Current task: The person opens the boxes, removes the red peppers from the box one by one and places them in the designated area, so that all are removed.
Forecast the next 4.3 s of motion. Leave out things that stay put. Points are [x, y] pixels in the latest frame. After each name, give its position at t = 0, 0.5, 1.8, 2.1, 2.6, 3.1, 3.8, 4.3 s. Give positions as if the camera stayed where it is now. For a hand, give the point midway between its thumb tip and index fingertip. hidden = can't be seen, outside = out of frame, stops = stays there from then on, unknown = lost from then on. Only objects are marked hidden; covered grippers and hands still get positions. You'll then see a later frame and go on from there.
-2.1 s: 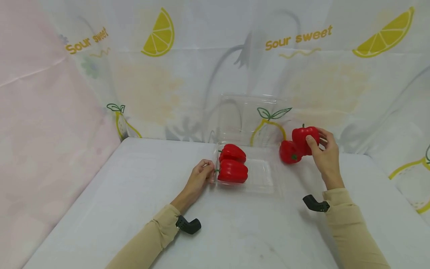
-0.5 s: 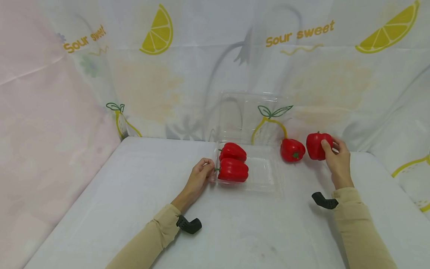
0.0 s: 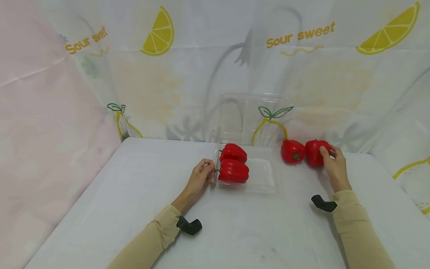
right hand: [324, 145] [324, 148] [325, 152] [326, 152] [328, 151] [338, 146] [320, 137] [302, 138]

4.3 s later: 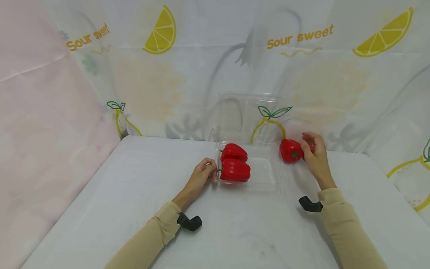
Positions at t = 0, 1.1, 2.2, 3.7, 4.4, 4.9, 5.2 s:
right hand: [301, 137] [256, 157] [239, 169] [234, 171] [234, 168] stops

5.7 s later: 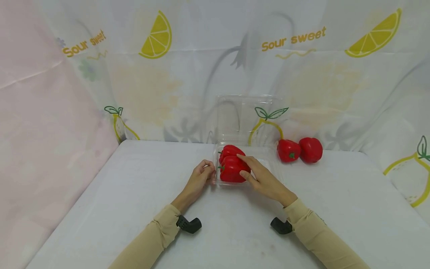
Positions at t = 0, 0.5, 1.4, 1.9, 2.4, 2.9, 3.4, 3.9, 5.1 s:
red bell pepper: [235, 170] [236, 169] [237, 166] [241, 164] [245, 162] [252, 160] [261, 159] [268, 159] [278, 160]
right hand: [234, 166] [236, 165] [239, 164] [243, 164] [248, 160] [253, 158] [260, 156] [265, 155] [277, 153]

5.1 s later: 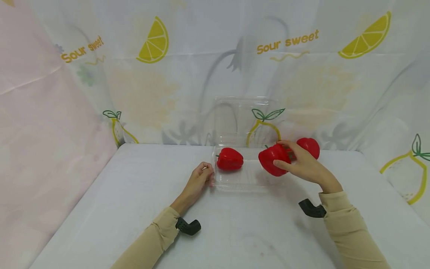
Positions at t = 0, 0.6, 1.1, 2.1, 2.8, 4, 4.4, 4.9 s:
red bell pepper: [275, 160] [282, 160] [289, 161] [295, 165] [295, 168] stops
right hand: [274, 154] [281, 154] [289, 155] [295, 159] [295, 161] [294, 163] stops

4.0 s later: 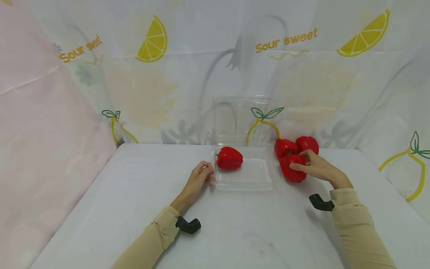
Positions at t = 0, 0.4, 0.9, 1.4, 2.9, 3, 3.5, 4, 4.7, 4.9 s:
right hand: [293, 162] [293, 161] [291, 161] [292, 161] [264, 158] [262, 159] [252, 159] [237, 159] [226, 158] [224, 157]

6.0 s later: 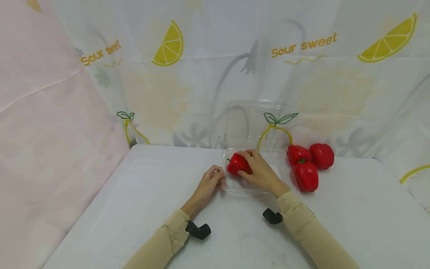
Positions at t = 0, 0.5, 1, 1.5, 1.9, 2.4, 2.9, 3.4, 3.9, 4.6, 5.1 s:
red bell pepper: [240, 164] [243, 164] [250, 166] [260, 163] [267, 163] [276, 163] [286, 162] [297, 161] [307, 160] [320, 160] [329, 162]
right hand: [235, 164] [238, 163] [245, 165] [255, 163] [262, 164] [272, 163] [282, 162] [295, 161] [305, 156] [325, 155] [336, 157]

